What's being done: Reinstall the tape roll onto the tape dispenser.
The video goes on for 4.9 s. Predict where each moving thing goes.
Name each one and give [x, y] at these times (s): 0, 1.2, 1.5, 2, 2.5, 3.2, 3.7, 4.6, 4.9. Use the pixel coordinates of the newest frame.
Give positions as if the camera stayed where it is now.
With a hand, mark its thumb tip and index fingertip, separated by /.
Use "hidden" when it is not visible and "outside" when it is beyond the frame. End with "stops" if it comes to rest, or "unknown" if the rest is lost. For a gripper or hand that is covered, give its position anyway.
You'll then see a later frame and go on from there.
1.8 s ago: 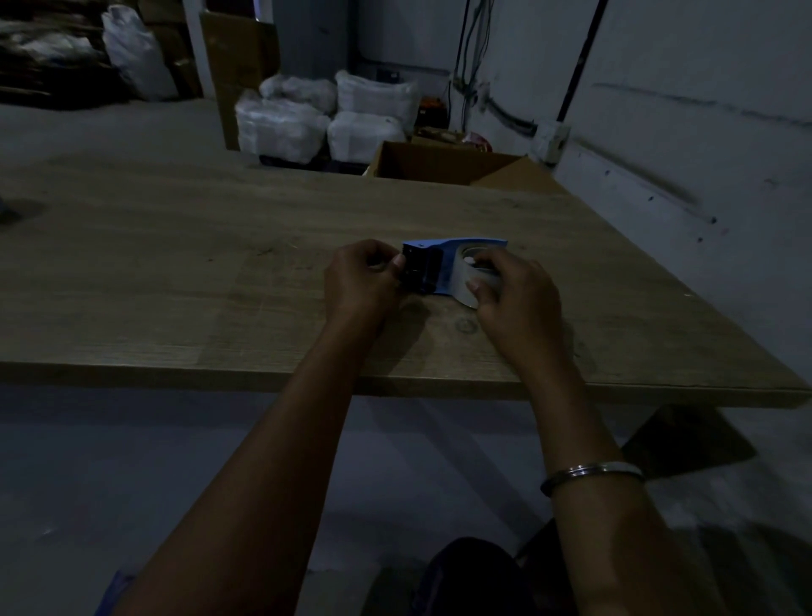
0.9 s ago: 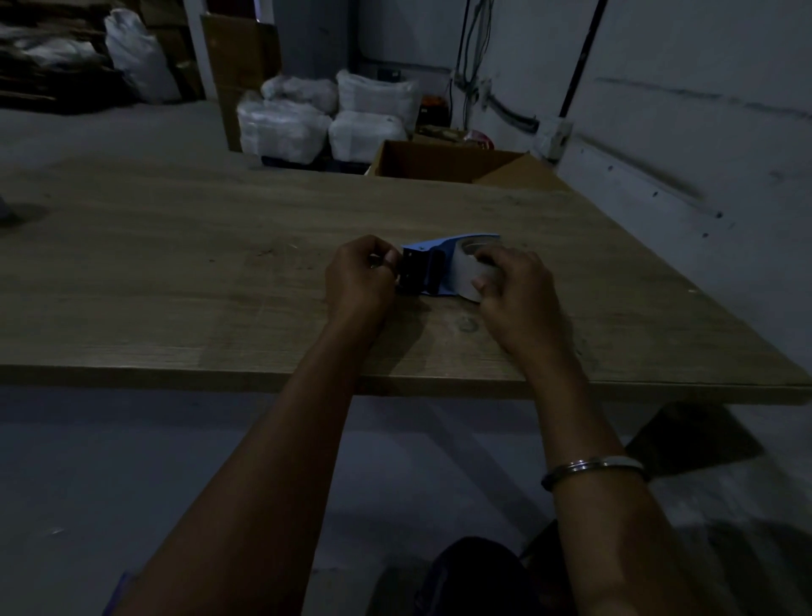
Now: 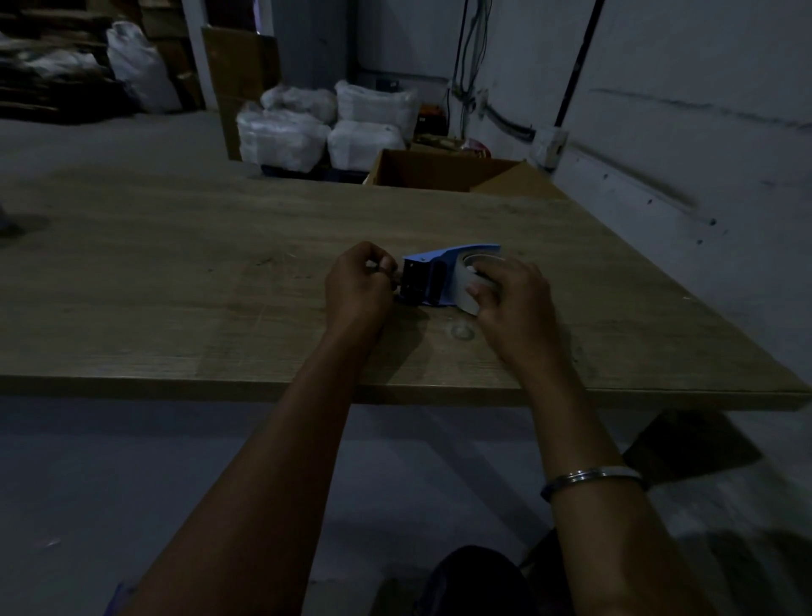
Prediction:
blue tape dispenser with clear tape roll: [450, 277] [437, 277] stops
left hand: [381, 258]/[394, 263] [412, 237]/[410, 244] [422, 233]/[415, 247] [418, 233]/[408, 244] [414, 244]/[405, 249] [417, 252]/[422, 251] [408, 259]/[402, 258] [407, 271]/[401, 271] [400, 268]/[396, 270]
right hand: [477, 285]/[472, 264] [448, 265]/[453, 263] [456, 260]/[460, 261] [452, 257]/[461, 253] [452, 254]/[458, 251] [449, 257]/[454, 253] [453, 270]/[455, 251] [444, 280]/[447, 258] [440, 267]/[445, 258]

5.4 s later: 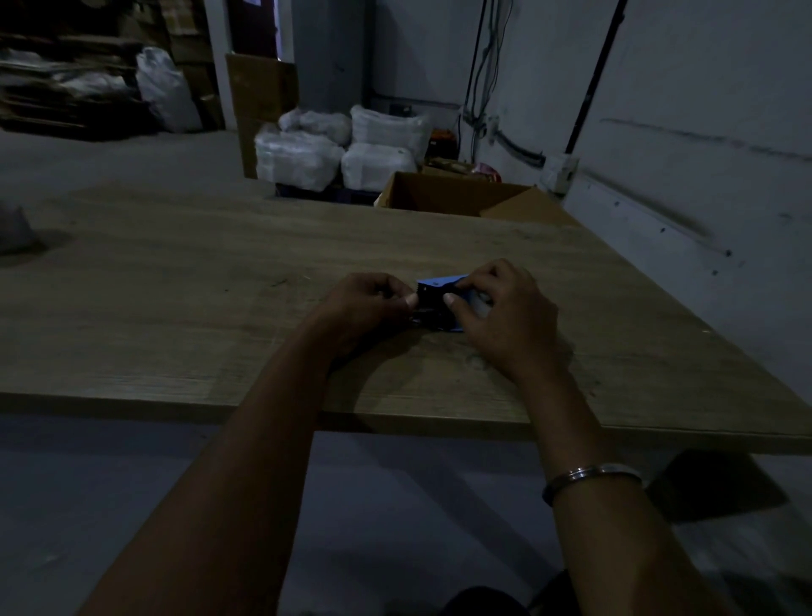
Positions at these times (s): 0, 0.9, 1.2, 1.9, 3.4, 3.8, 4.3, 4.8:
left hand: [412, 302]/[413, 304] [436, 309]/[429, 304] [420, 303]/[422, 301] [417, 298]/[419, 298] [406, 294]/[418, 302] [396, 297]/[395, 283] [392, 299]/[395, 285] [376, 298]/[390, 288]
right hand: [450, 296]/[460, 288] [454, 293]/[464, 286] [474, 302]/[473, 273] [481, 303]/[481, 290] [434, 305]/[470, 287] [429, 303]/[470, 277] [435, 301]/[468, 277] [462, 302]/[476, 280]

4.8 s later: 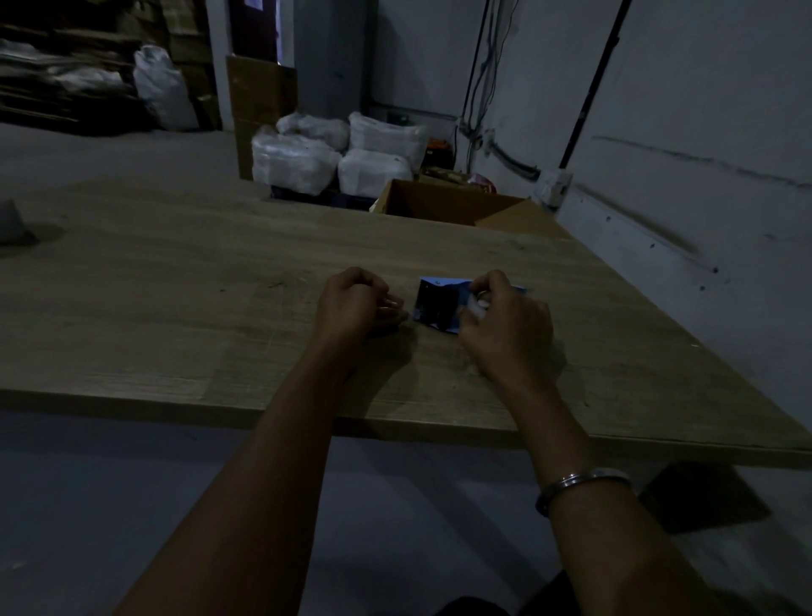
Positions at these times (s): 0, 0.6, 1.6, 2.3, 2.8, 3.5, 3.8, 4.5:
left hand: [372, 303]/[387, 294] [422, 272]/[403, 304] [415, 301]/[406, 279] [407, 303]/[413, 294] [405, 304]/[412, 294] [399, 305]/[409, 294] [398, 302]/[410, 293] [391, 307]/[408, 296]
right hand: [458, 309]/[472, 289] [457, 306]/[473, 292] [436, 307]/[470, 292] stops

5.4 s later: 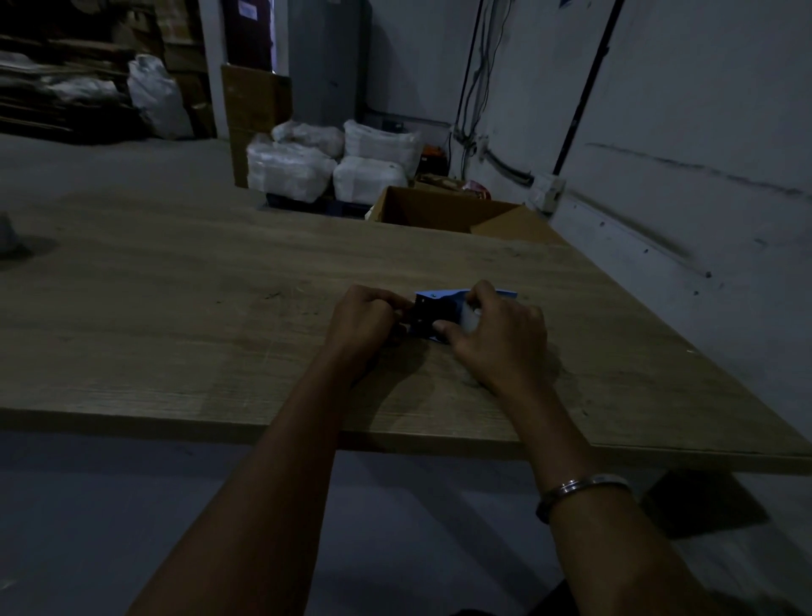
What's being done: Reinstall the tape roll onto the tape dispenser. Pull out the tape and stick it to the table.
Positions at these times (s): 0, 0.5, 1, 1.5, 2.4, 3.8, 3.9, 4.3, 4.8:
blue tape dispenser with clear tape roll: [454, 314] [460, 311] [469, 320] [454, 341] [418, 293] [400, 312] [401, 312] [408, 314] [409, 322]
left hand: [386, 318]/[409, 308] [383, 310]/[401, 290] [373, 283]/[370, 297] [362, 298]/[360, 278] [357, 284]/[366, 277] [362, 292]/[377, 281] [361, 290]/[377, 280] [359, 291]/[378, 287] [337, 292]/[354, 296]
right hand: [433, 318]/[467, 302] [446, 318]/[475, 302] [501, 303]/[513, 284] [480, 342]/[486, 341] [429, 270]/[434, 271] [363, 262]/[389, 266] [363, 259]/[392, 262] [362, 292]/[388, 285] [372, 296]/[388, 290]

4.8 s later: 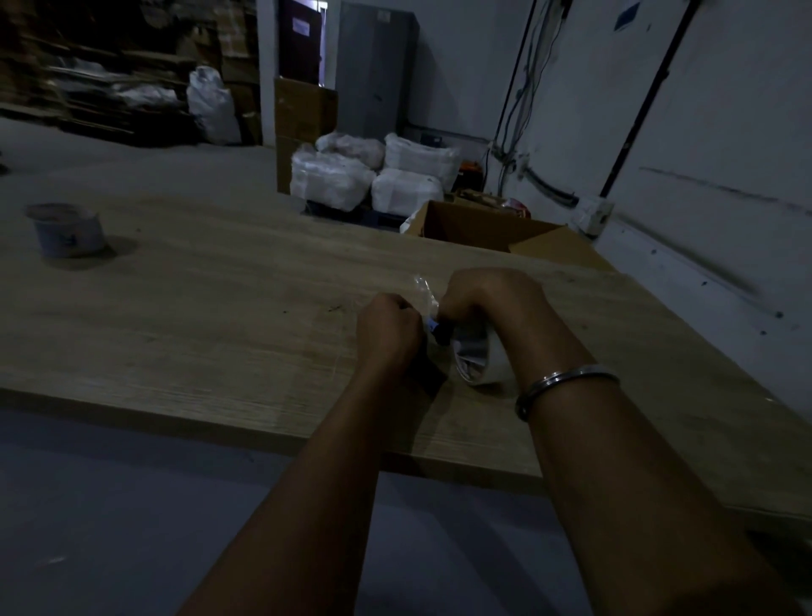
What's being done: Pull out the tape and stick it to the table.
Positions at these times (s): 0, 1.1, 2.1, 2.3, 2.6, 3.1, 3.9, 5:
blue tape dispenser with clear tape roll: [469, 345] [538, 434] [571, 518] [580, 532] [586, 558] outside outside outside
left hand: [401, 310]/[416, 315] [427, 359]/[439, 361] [469, 432]/[472, 424] [476, 444]/[487, 424] [487, 461]/[494, 450] [469, 512]/[519, 474] [490, 516]/[515, 475] [530, 479]/[512, 444]
right hand: [434, 317]/[450, 312] [489, 405]/[509, 396] [513, 468]/[536, 447] [521, 482]/[541, 465] [528, 504]/[546, 474] [551, 576]/[574, 597] [545, 581]/[558, 587] [475, 610]/[488, 575]

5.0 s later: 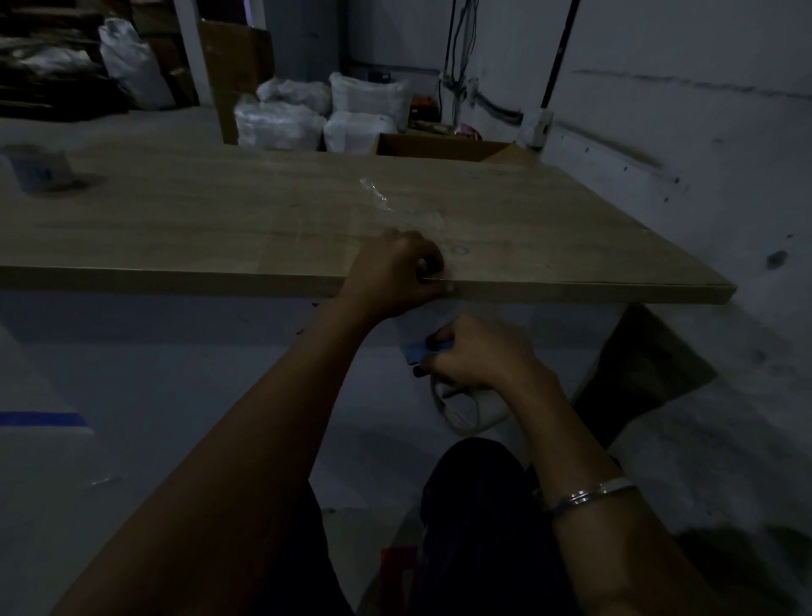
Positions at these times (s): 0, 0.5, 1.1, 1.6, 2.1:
blue tape dispenser with clear tape roll: [459, 385] [460, 354] [413, 216] stops
left hand: [447, 282]/[435, 264] [394, 198]/[401, 207] [375, 184]/[385, 198] [379, 191]/[382, 192] [375, 186]/[386, 193]
right hand: [414, 361]/[428, 353] [425, 316]/[412, 300] [421, 177]/[412, 193] [414, 184]/[414, 197] [430, 187]/[424, 201]

